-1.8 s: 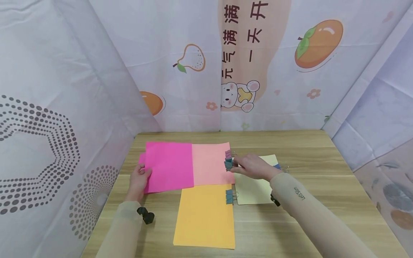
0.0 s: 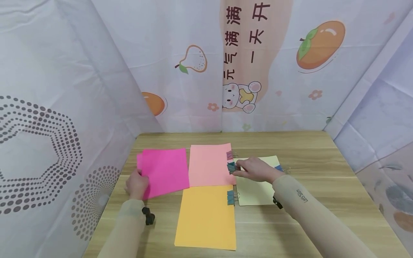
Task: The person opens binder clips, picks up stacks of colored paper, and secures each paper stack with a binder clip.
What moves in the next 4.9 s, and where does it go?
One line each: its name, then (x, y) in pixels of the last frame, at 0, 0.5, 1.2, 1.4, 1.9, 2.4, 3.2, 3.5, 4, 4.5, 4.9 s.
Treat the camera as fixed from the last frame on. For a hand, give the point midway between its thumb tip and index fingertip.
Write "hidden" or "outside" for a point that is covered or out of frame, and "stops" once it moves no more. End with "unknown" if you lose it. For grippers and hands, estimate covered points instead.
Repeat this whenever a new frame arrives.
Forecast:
magenta paper stack: (165, 171) (163, 168) (161, 164) (159, 161) (161, 158) (170, 159) (182, 159) (184, 160) (185, 161) (188, 162) (189, 163)
teal binder clip: (231, 168) (230, 168) (229, 167) (228, 167) (224, 167) (223, 166) (216, 162) (215, 162) stops
left hand: (139, 177) (135, 168) (134, 166) (133, 164) (138, 162) (147, 161) (159, 159) (160, 160) (161, 160) (164, 160) (165, 159)
right hand: (236, 176) (235, 176) (233, 176) (232, 176) (229, 175) (227, 174) (220, 171) (219, 170) (220, 169) (219, 169) (215, 168)

